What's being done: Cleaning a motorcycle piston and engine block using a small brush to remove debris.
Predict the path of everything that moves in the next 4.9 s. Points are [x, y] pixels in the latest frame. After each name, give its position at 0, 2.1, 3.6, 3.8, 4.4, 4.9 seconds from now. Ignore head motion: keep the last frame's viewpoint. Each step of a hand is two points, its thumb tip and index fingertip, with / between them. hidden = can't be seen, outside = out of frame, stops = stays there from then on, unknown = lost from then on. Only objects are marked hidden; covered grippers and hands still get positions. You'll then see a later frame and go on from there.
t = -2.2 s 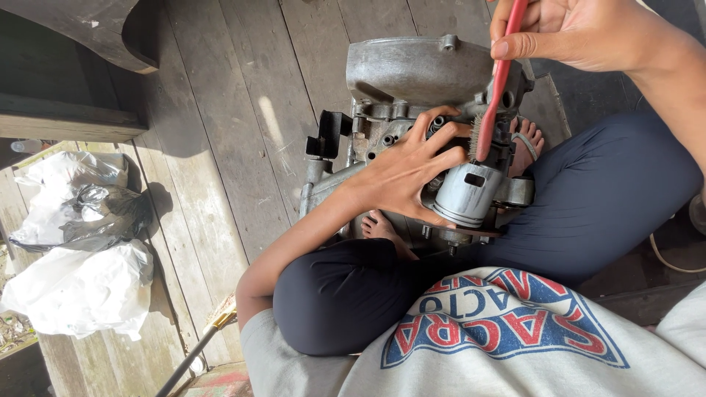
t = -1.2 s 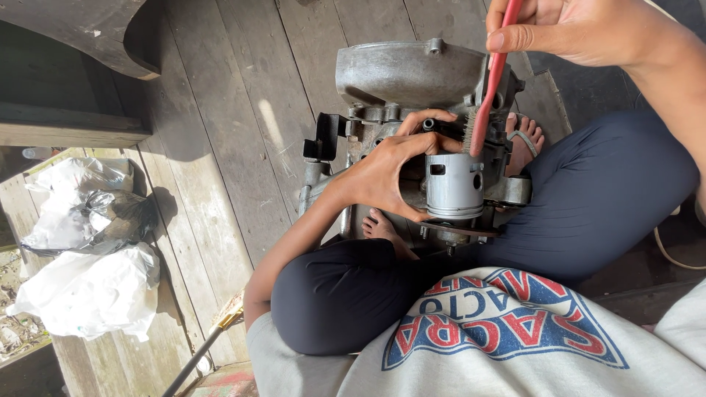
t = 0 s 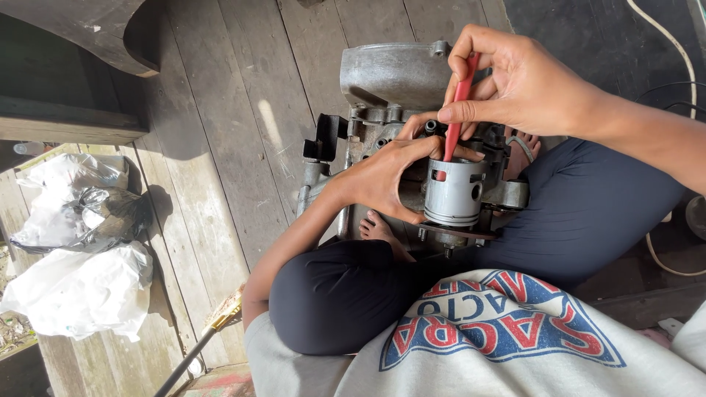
red-handled wire brush: [458, 116] hidden [535, 182] [536, 181] [529, 173] [523, 175]
left hand: [422, 219]/[465, 156] [434, 231]/[461, 145] [430, 241]/[462, 155] [429, 241]/[462, 156] [431, 236]/[462, 151] [432, 228]/[459, 140]

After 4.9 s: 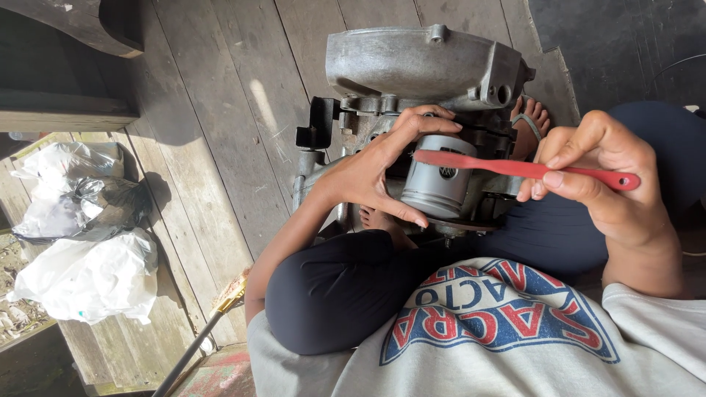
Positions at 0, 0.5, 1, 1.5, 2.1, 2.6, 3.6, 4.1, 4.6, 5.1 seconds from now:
red-handled wire brush: [526, 169] [543, 157] [538, 165] [534, 163] [525, 195] [534, 193] [531, 184] [527, 187] [524, 174] [530, 97]
left hand: [426, 228]/[455, 130] [429, 217]/[457, 130] [424, 205]/[451, 128] [420, 220]/[453, 144] [418, 225]/[448, 147] [420, 224]/[441, 151] [421, 217]/[442, 147] [420, 218]/[440, 147] [420, 219]/[441, 148] [422, 216]/[443, 142]
right hand: [553, 180]/[568, 170] [571, 159]/[578, 149] [568, 165]/[574, 160] [564, 164]/[571, 159] [550, 197]/[565, 187] [556, 191]/[576, 186] [549, 185]/[573, 180] [549, 191]/[574, 185] [552, 175]/[569, 173] [482, 227]/[501, 149]

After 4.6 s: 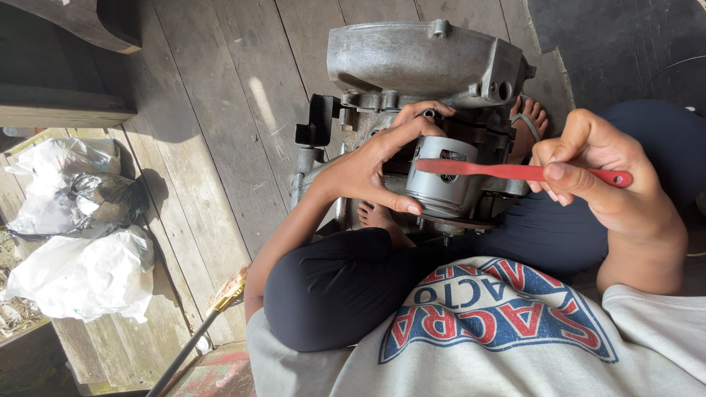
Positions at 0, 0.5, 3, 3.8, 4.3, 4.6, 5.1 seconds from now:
red-handled wire brush: [523, 172] [529, 95] [474, 110] [490, 99] [512, 114] [535, 175] [530, 180]
left hand: [420, 217]/[440, 146] [421, 214]/[443, 140] [512, 396]/[426, 387] [459, 222]/[466, 99] [451, 213]/[430, 123] [454, 216]/[432, 124] [452, 214]/[436, 121]
right hand: [550, 173]/[568, 171] [481, 224]/[500, 147] [463, 219]/[461, 143] [468, 209]/[467, 141] [494, 189]/[507, 153] [620, 169]/[555, 216] [588, 165]/[559, 220]

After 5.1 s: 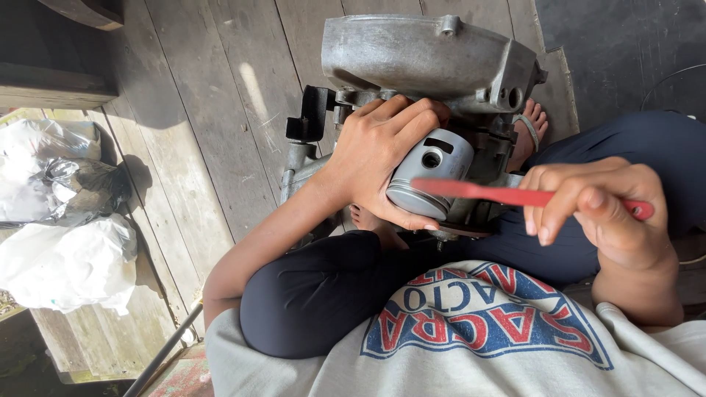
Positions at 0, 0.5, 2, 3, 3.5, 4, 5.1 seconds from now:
red-handled wire brush: [529, 197] [541, 193] [458, 206] [514, 173] [534, 179] [542, 195] [527, 196]
silver metal piston: [431, 174] [435, 172] [371, 205] [415, 165] [428, 163] [438, 177] [435, 176]
left hand: [446, 224]/[436, 127] [448, 223]/[438, 123] [376, 247]/[380, 156] [430, 213]/[418, 108] [447, 210]/[436, 114] [458, 220]/[440, 132] [457, 232]/[437, 142]
right hand: [590, 189]/[555, 240] [602, 184]/[566, 231] [523, 215]/[489, 249] [570, 200]/[569, 211] [610, 160]/[574, 218] [594, 174]/[576, 228] [587, 166]/[563, 227]

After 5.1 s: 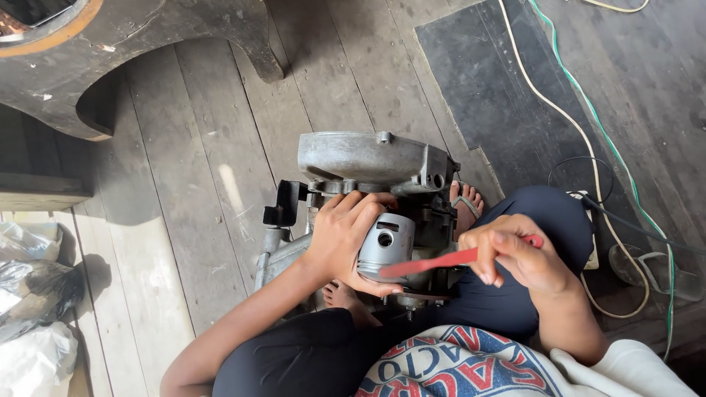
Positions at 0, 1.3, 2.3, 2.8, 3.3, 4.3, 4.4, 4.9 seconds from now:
red-handled wire brush: [459, 258] [455, 259] [451, 261] [455, 238] [459, 223] [452, 220] [450, 225] [440, 232]
silver metal piston: [386, 247] [385, 248] [385, 248] [386, 249] [386, 251] [370, 239] [372, 239] [374, 243]
left hand: [409, 293]/[385, 221] [409, 293]/[383, 222] [409, 293]/[383, 221] [409, 294]/[384, 221] [409, 295]/[384, 222] [390, 273]/[360, 202] [391, 273]/[360, 209] [393, 274]/[355, 208]
right hand: [492, 231]/[491, 282] [488, 234]/[490, 280] [480, 235]/[484, 278] [489, 213]/[488, 257] [494, 203]/[491, 246] [484, 205]/[479, 243] [479, 211]/[478, 247] [466, 204]/[474, 245]

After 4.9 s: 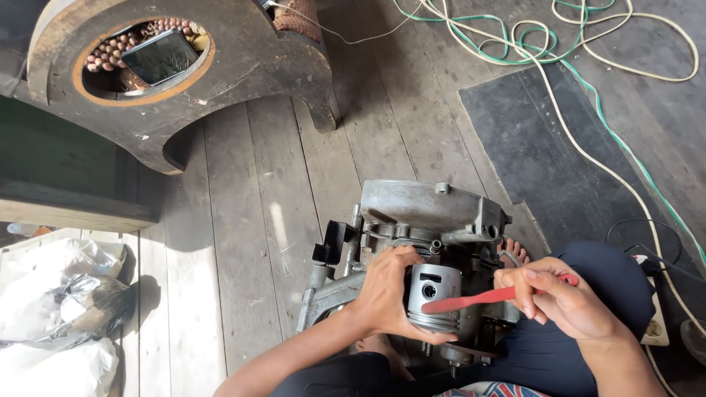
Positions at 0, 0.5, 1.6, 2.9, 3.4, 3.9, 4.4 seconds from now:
red-handled wire brush: [499, 294] [499, 286] [501, 291] [504, 294] [501, 305] [504, 286] [498, 309]
silver metal piston: [434, 298] [433, 299] [436, 297] [435, 297] [433, 292] [428, 293] [424, 282]
left hand: [451, 331]/[417, 262] [448, 333]/[432, 256] [449, 331]/[428, 255] [433, 300]/[427, 255] [430, 307]/[425, 253] [424, 294]/[418, 252] [427, 302]/[417, 243]
right hand: [527, 270]/[535, 312] [528, 268]/[535, 309] [529, 269]/[535, 313] [536, 272]/[539, 317] [528, 282]/[536, 326] [533, 265]/[540, 308] [531, 293]/[535, 332]

